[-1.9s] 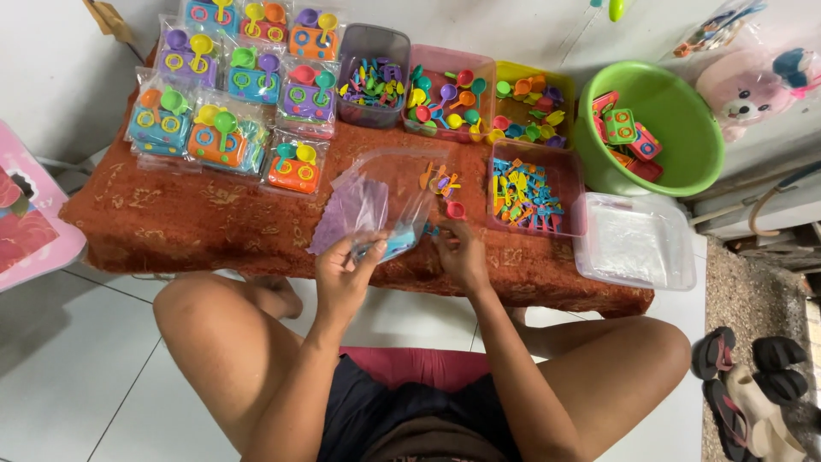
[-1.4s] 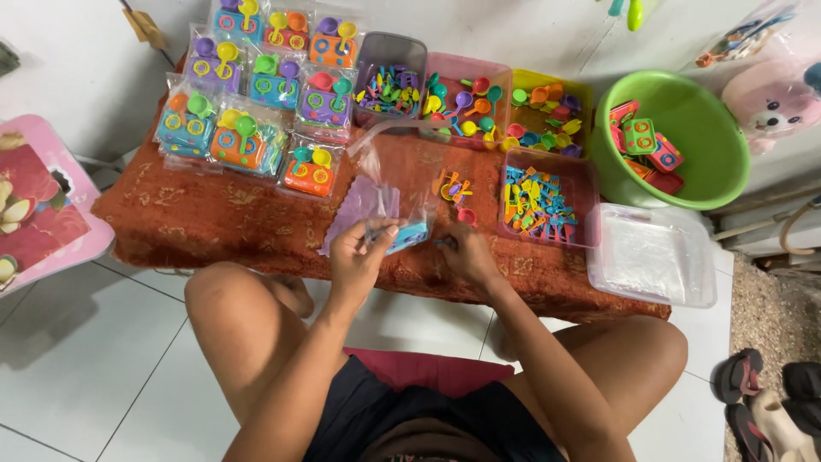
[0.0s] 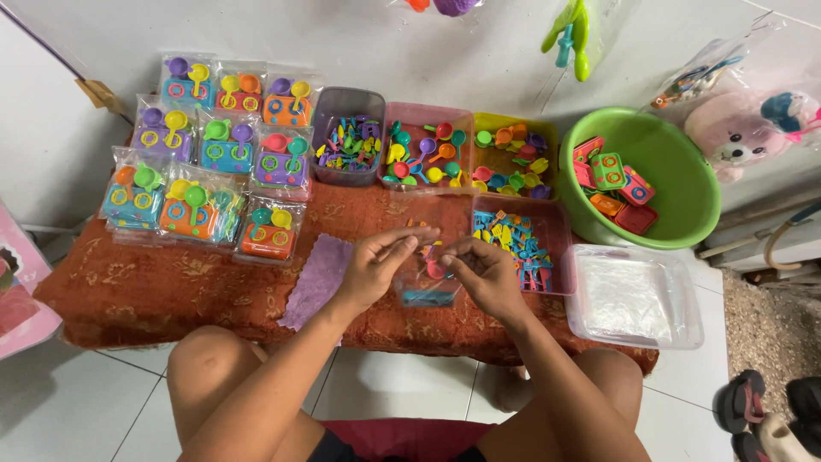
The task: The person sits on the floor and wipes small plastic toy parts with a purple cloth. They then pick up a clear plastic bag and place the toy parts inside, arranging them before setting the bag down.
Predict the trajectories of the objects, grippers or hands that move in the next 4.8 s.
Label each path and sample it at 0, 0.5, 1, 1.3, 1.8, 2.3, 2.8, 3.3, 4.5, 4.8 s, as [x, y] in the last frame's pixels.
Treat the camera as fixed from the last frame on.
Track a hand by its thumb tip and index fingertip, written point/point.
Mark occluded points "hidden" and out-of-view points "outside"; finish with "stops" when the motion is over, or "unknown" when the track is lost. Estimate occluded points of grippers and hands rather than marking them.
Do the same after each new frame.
clear plastic bag: [430, 250] [428, 246] [445, 242] [454, 248] [435, 270] [431, 268] [430, 270] [430, 272] [430, 246] [448, 239]
blue toy stove: [427, 295] [405, 281] [429, 286] [445, 290] [417, 306] [414, 303] [413, 303] [413, 299] [420, 282] [431, 272]
blue toy utensils: hidden hidden hidden [460, 269] [482, 246] [508, 218] [455, 216] [442, 234] [444, 233] [459, 230]
left hand: [418, 238]/[433, 226] [416, 246]/[427, 238] [435, 273]/[437, 237] [439, 273]/[417, 210] [433, 266]/[438, 257] [431, 255]/[432, 246] [429, 254]/[429, 246] [429, 257]/[431, 247] [430, 247]/[426, 225] [436, 292]/[442, 254]
right hand: [442, 256]/[442, 253] [487, 231]/[487, 219] [417, 271]/[433, 248] [458, 250]/[450, 252] [459, 265]/[452, 264] [518, 224]/[519, 208] [452, 221]/[445, 206] [447, 241]/[434, 224] [448, 215]/[434, 209] [472, 216]/[459, 209]

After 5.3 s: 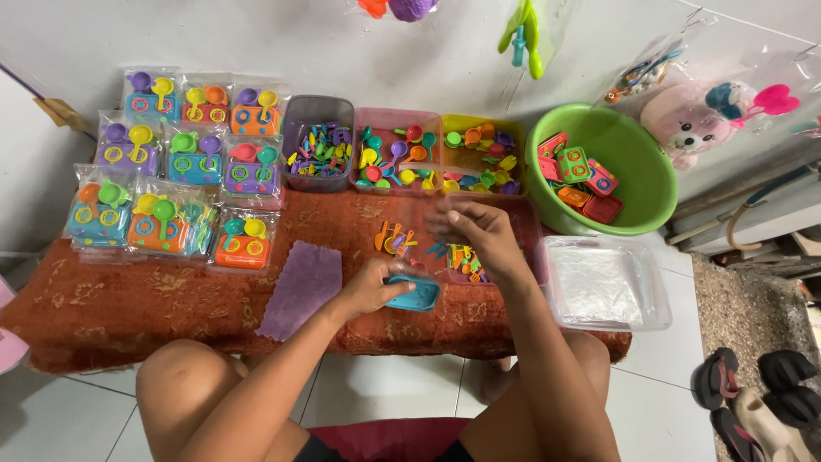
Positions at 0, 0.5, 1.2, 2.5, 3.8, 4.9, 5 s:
clear plastic bag: [423, 250] [413, 217] [416, 204] [416, 216] [411, 203] [415, 226] [413, 223]
blue toy stove: [413, 294] [408, 275] [410, 273] [407, 266] stops
blue toy utensils: [435, 249] [422, 232] [424, 238] [416, 240] [417, 239] [407, 253] [408, 255]
left hand: [419, 285]/[426, 271] [417, 268]/[421, 256] [410, 274]/[420, 254] [396, 253]/[409, 239] [395, 244]/[404, 234] [393, 250]/[398, 245] [399, 250]/[407, 243]
right hand: [448, 214]/[438, 205] [429, 235]/[430, 233] [430, 221]/[433, 225] [423, 228]/[430, 223] [426, 224]/[435, 222] [411, 249]/[416, 220] [408, 250]/[417, 220]

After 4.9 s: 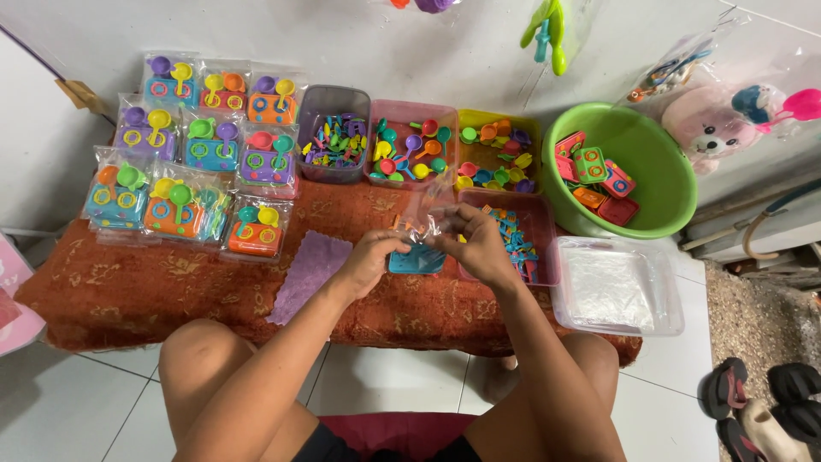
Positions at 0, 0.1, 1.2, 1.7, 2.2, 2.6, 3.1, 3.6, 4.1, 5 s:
clear plastic bag: [427, 221] [426, 217] [358, 202] [359, 212] [360, 213] [379, 227] [405, 258] [416, 271] [411, 280] [416, 258]
blue toy stove: [416, 259] [416, 259] [355, 250] [357, 259] [358, 262] [372, 271] [392, 286] [398, 298] [395, 303] [408, 293]
purple toy utensils: hidden hidden hidden hidden [404, 245] [424, 228] [466, 191] [429, 229] [423, 247] [419, 234]
left hand: [403, 244]/[408, 239] [410, 244]/[418, 237] [357, 209]/[365, 204] [356, 211]/[372, 204] [359, 214]/[374, 207] [374, 224]/[388, 218] [401, 248]/[411, 243] [421, 265]/[432, 259] [420, 267]/[433, 254] [421, 249]/[430, 239]
right hand: [423, 243]/[429, 214] [421, 244]/[431, 215] [400, 255]/[403, 234] [417, 242]/[416, 240] [403, 239]/[406, 230] [418, 238]/[415, 228] [478, 184]/[481, 176] [435, 225]/[428, 221] [425, 241]/[420, 241] [431, 230]/[417, 237]

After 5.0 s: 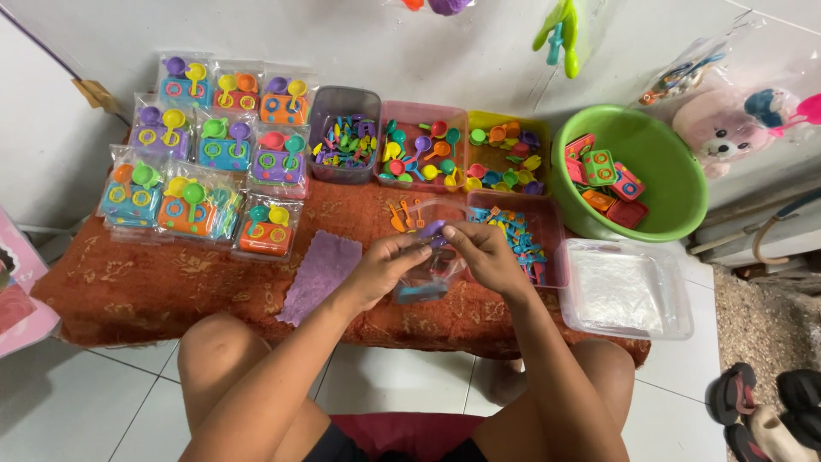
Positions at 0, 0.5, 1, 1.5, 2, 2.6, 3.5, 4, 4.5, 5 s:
clear plastic bag: [430, 257] [472, 215] [469, 214] [446, 197] [466, 185] [467, 186] [468, 184] [441, 181] [448, 176] [433, 176]
blue toy stove: [421, 291] [447, 258] [443, 277] [443, 262] [446, 256] [445, 252] [445, 243] [442, 242] [444, 238] [437, 237]
purple toy utensils: [432, 234] [476, 192] [466, 217] [447, 231] [446, 227] [443, 225] [444, 232] [432, 229] [440, 230] [433, 236]
left hand: [434, 248]/[443, 239] [450, 280]/[458, 247] [442, 272]/[451, 255] [441, 253]/[447, 239] [438, 251]/[448, 229] [427, 249]/[441, 227] [427, 242]/[443, 217] [437, 249]/[441, 211] [440, 248]/[439, 219] [433, 223]/[439, 217]
right hand: [445, 229]/[431, 237] [494, 184]/[463, 191] [484, 187]/[466, 180] [458, 206]/[450, 192] [454, 221]/[453, 209] [449, 221]/[453, 212] [452, 215]/[452, 200] [448, 222]/[450, 205] [441, 216]/[444, 197] [449, 201]/[445, 189]

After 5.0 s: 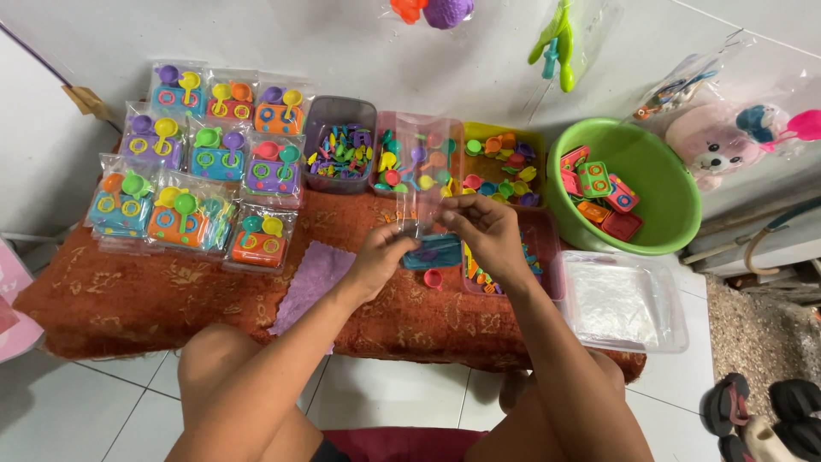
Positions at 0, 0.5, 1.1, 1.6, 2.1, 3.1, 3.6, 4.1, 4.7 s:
clear plastic bag: [427, 190] [364, 195] [352, 194] [352, 188] [360, 188] [353, 195] [406, 267] [413, 259] [415, 261]
blue toy stove: [431, 252] [383, 248] [358, 250] [361, 245] [362, 245] [360, 253] [396, 306] [402, 298] [403, 298]
purple toy utensils: [427, 250] [380, 251] [361, 252] [361, 250] [360, 252] [358, 257] hidden hidden hidden
orange toy utensils: hidden hidden [403, 221] [408, 222] hidden hidden [485, 152] [451, 198] [434, 224]
left hand: [427, 237]/[433, 231] [356, 191]/[380, 182] [343, 192]/[361, 186] [342, 189]/[361, 185] [351, 187]/[372, 186] [344, 189]/[366, 188] [417, 247]/[426, 248] [420, 251]/[432, 251] [424, 257]/[430, 252]
right hand: [443, 215]/[439, 204] [427, 220]/[423, 211] [409, 255]/[403, 250] [414, 237]/[413, 237] [392, 225]/[388, 206] [411, 211]/[414, 203] [507, 166]/[511, 171] [464, 200]/[467, 196] [456, 219]/[457, 218]

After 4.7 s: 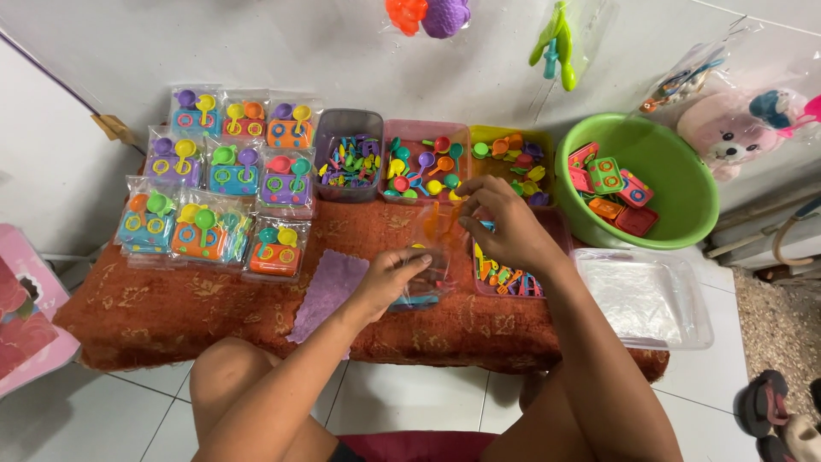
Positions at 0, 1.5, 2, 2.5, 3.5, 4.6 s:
clear plastic bag: [426, 263] [415, 250] [436, 237] [426, 206] [417, 207] [426, 237]
blue toy stove: [416, 300] [408, 278] [426, 285] [425, 275] [417, 269] [425, 271]
orange toy utensils: [441, 226] [418, 226] [433, 237] [424, 230] [415, 231] [419, 240]
left hand: [434, 258]/[440, 254] [424, 268]/[424, 260] [434, 282]/[441, 265] [433, 275]/[426, 271] [426, 260]/[422, 253] [421, 274]/[428, 260]
right hand: [464, 220]/[464, 219] [406, 216]/[403, 205] [446, 199]/[436, 178] [437, 215]/[429, 200] [436, 212]/[434, 210] [433, 211]/[429, 207]

